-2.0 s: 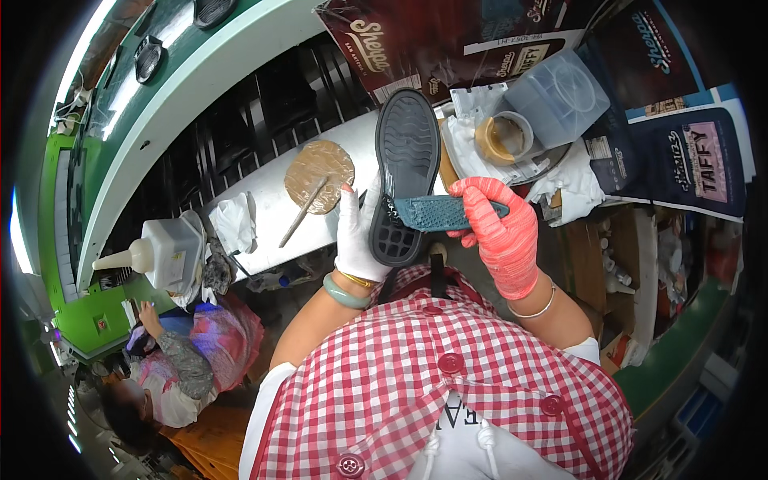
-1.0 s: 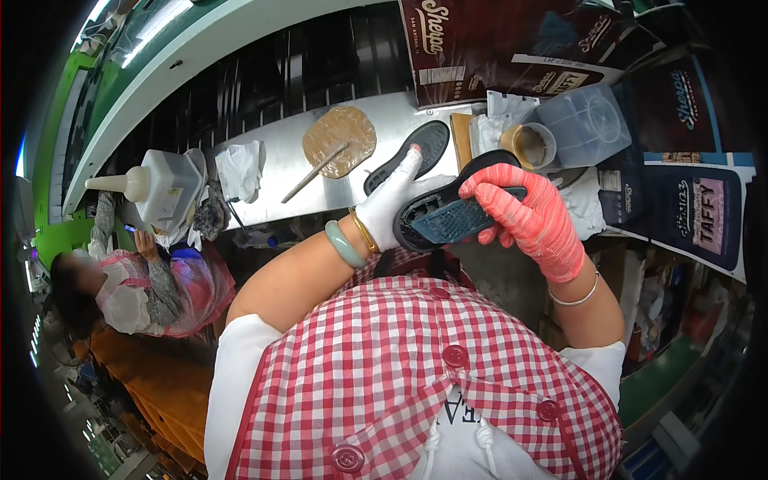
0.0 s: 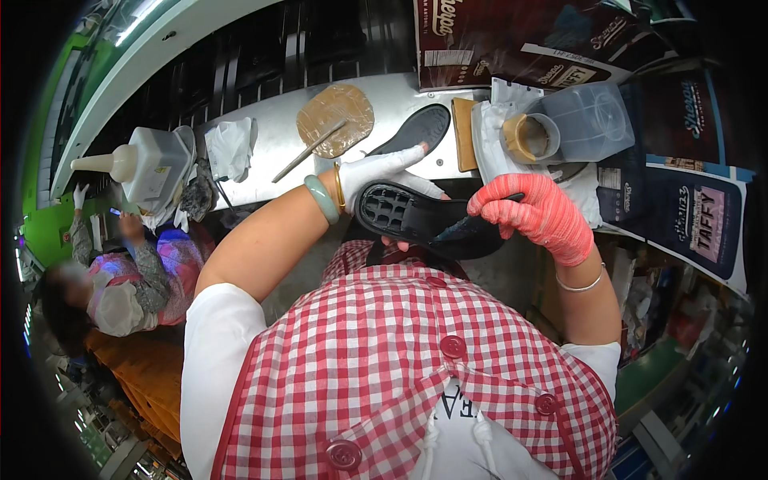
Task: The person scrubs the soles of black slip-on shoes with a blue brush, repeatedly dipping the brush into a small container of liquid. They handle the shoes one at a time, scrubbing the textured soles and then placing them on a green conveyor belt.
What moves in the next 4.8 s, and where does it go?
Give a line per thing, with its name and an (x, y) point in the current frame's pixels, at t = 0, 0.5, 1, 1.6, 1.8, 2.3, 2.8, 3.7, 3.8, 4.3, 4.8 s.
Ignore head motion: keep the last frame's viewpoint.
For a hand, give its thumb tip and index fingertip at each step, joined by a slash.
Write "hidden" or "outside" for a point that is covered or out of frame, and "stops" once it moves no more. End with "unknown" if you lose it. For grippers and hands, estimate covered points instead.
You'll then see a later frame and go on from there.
blue brush: (474, 221) (551, 147) (547, 157) (504, 175) (509, 174) (555, 147) (520, 174) (482, 215) (478, 208) (449, 198) (464, 209)
black shoe sole: (430, 221) (378, 165) (398, 166) (437, 137) (438, 136) (440, 143) (441, 136) (441, 153) (444, 164) (429, 204) (427, 213)
left hand: (425, 149)/(442, 212) (344, 157)/(381, 158) (367, 165)/(406, 173) (411, 156)/(464, 158) (417, 163)/(464, 163) (432, 195)/(464, 176) (425, 166)/(467, 166) (395, 144)/(450, 158) (399, 144)/(451, 165) (418, 168)/(448, 182) (411, 162)/(432, 199)
right hand: (491, 207)/(478, 206) (567, 145)/(563, 142) (570, 151)/(562, 149) (542, 167)/(519, 156) (540, 169)/(525, 157) (585, 146)/(572, 134) (552, 163)/(532, 159) (506, 204)/(490, 196) (504, 193)/(484, 189) (458, 177)/(448, 179) (473, 191)/(464, 192)

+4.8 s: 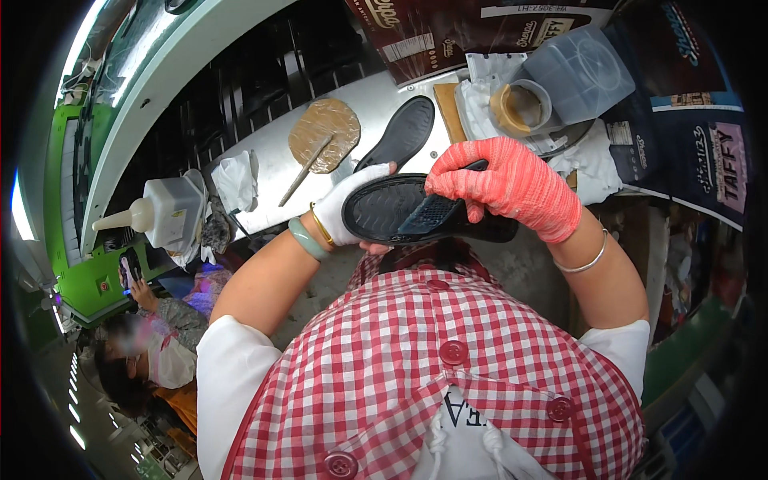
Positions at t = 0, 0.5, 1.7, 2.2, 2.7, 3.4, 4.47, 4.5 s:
blue brush: (437, 206) (474, 217) (518, 132) (487, 160) (555, 135) (556, 126) (473, 150) (469, 151)
black shoe sole: (426, 210) (421, 218) (412, 180) (415, 187) (137, 34) stops
black shoe sole: (400, 137) (400, 137) (400, 137) (400, 137) (400, 137) (414, 136) (409, 151) (410, 151)
left hand: (387, 165)/(416, 198) (384, 168)/(413, 217) (340, 219)/(412, 194) (352, 216)/(412, 194) (99, 135)/(121, 92) (400, 169)/(378, 151) (336, 158)/(395, 141) (331, 158)/(394, 139)
right hand: (439, 186)/(437, 187) (491, 199)/(482, 201) (557, 126)/(538, 112) (521, 140)/(500, 139) (608, 141)/(590, 127) (579, 126)/(572, 122) (518, 129)/(501, 123) (507, 133)/(489, 126)

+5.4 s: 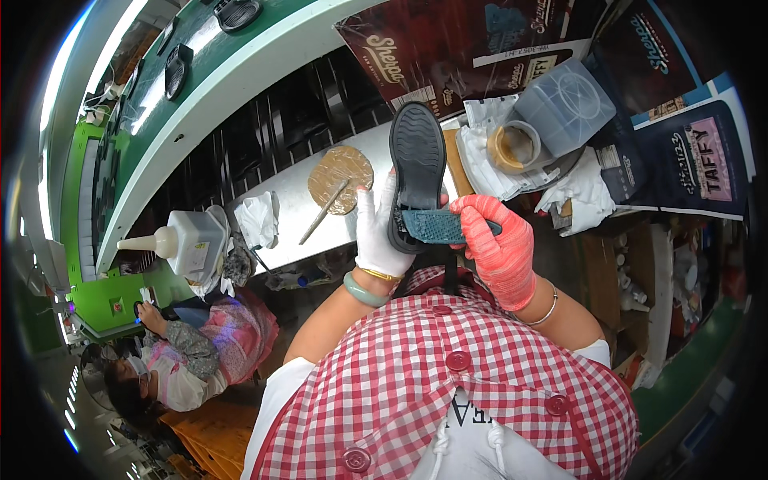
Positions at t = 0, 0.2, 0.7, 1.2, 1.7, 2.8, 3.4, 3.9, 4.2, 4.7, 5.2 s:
blue brush: (444, 227) (446, 232) (447, 239) (429, 246) (450, 252) (530, 157) (439, 200) (451, 179) (464, 149) (453, 213) (443, 252)
black shoe sole: (416, 175) (424, 176) (445, 212) (444, 249) (439, 254) (404, 210) (405, 186) (418, 195) (432, 203) (428, 195) (419, 198)
left hand: (357, 191)/(406, 161) (359, 187)/(415, 163) (389, 179)/(450, 191) (410, 181)/(461, 219) (405, 183)/(446, 234) (371, 217)/(407, 214) (367, 205)/(411, 184) (369, 229)/(419, 198) (378, 240)/(428, 211) (373, 224)/(427, 200) (367, 207)/(418, 194)
right hand: (465, 213)/(455, 210) (465, 218)/(455, 215) (463, 212)/(451, 220) (430, 227)/(427, 232) (473, 230)/(464, 233) (546, 147)/(540, 147) (468, 181)/(451, 178) (482, 166)/(467, 156) (494, 135)/(478, 130) (479, 193)/(463, 195) (465, 233)/(450, 232)

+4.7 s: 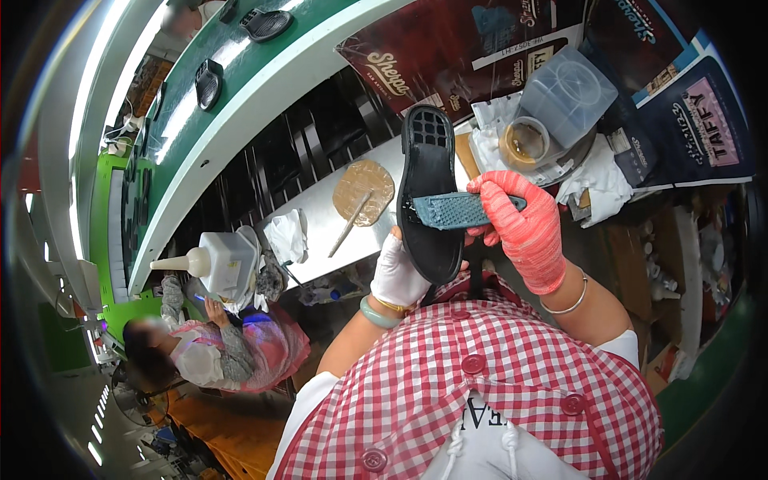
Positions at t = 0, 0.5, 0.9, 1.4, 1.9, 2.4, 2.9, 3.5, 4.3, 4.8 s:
blue brush: (462, 210) (456, 248) (442, 251) (423, 245) (438, 243) (468, 244) (517, 160) (464, 187) (318, 146) (285, 151)
black shoe sole: (430, 192) (433, 194) (455, 217) (447, 245) (451, 246) (442, 251) (420, 202) (338, 207) (290, 160) (185, 114)
left hand: (390, 227)/(441, 202) (385, 214)/(433, 198) (392, 210)/(443, 210) (415, 216)/(451, 233) (414, 211)/(442, 233) (401, 209)/(422, 227) (373, 223)/(417, 198) (410, 279)/(351, 189) (226, 223)/(264, 182) (176, 148)/(189, 135)
right hand: (484, 189)/(471, 192) (475, 228)/(462, 229) (451, 224)/(443, 231) (421, 225)/(424, 227) (437, 224)/(439, 224) (477, 224)/(475, 226) (551, 139)/(538, 135) (510, 155)/(493, 152) (374, 178)/(360, 141) (303, 174)/(307, 144)

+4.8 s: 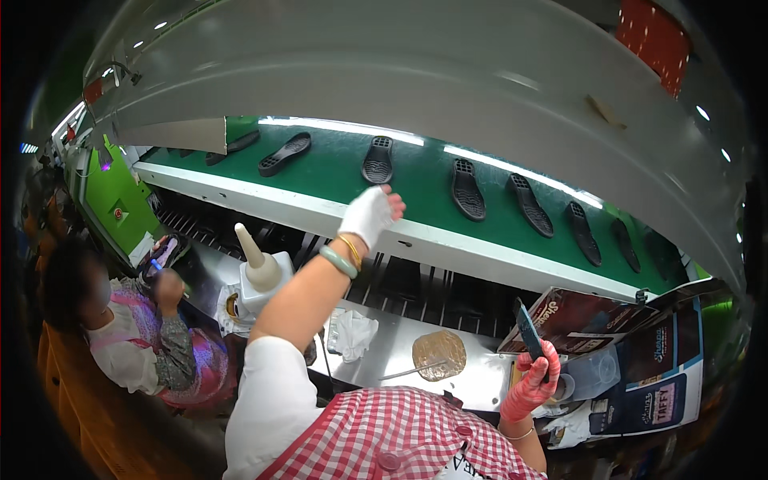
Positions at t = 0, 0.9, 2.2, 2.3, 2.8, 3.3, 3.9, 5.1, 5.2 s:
blue brush: (529, 336) (534, 372) (559, 393) (560, 396) (531, 394) (519, 408) (519, 423) (526, 428) (528, 431)
black shoe sole: (284, 154) (316, 141) (485, 398) (483, 397) (504, 392) (503, 381) (513, 394) (498, 433) (496, 432)
left hand: (377, 186)/(388, 189) (305, 137)/(306, 142) (467, 395)/(475, 396) (464, 392)/(474, 395) (475, 382)/(492, 384) (467, 373)/(492, 374) (479, 375)/(508, 383) (494, 384)/(495, 419) (493, 386)/(492, 421)
right hand: (542, 362)/(545, 345) (547, 384)/(547, 376) (571, 393)/(567, 392) (577, 396)/(571, 395) (551, 389)/(541, 387) (536, 402)/(526, 401) (534, 416)/(525, 414) (541, 417)/(531, 419) (545, 419)/(535, 421)

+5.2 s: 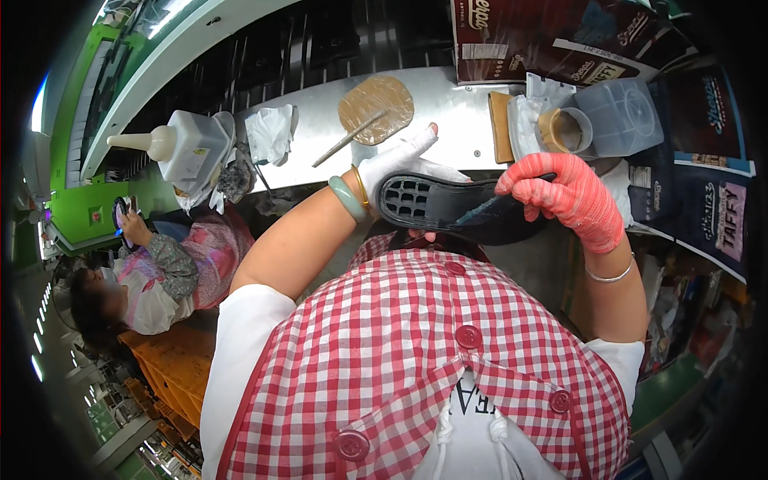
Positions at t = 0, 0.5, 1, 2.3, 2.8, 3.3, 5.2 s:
blue brush: (492, 208) (587, 144) (574, 146) (544, 121) (507, 173) (482, 212) (444, 195)
black shoe sole: (458, 208) (411, 132) (418, 153) (469, 154) (467, 144) (469, 154) (447, 199)
left hand: (429, 130)/(460, 190) (353, 117)/(402, 116) (384, 155)/(418, 158) (420, 181)/(468, 175) (417, 162)/(469, 162) (416, 148)/(462, 149) (427, 153)/(456, 193)
right hand: (518, 184)/(507, 188) (604, 144)/(600, 140) (592, 144)/(586, 142) (578, 119)/(559, 111) (540, 161)/(521, 157) (509, 197)/(493, 193) (481, 231)/(476, 207)

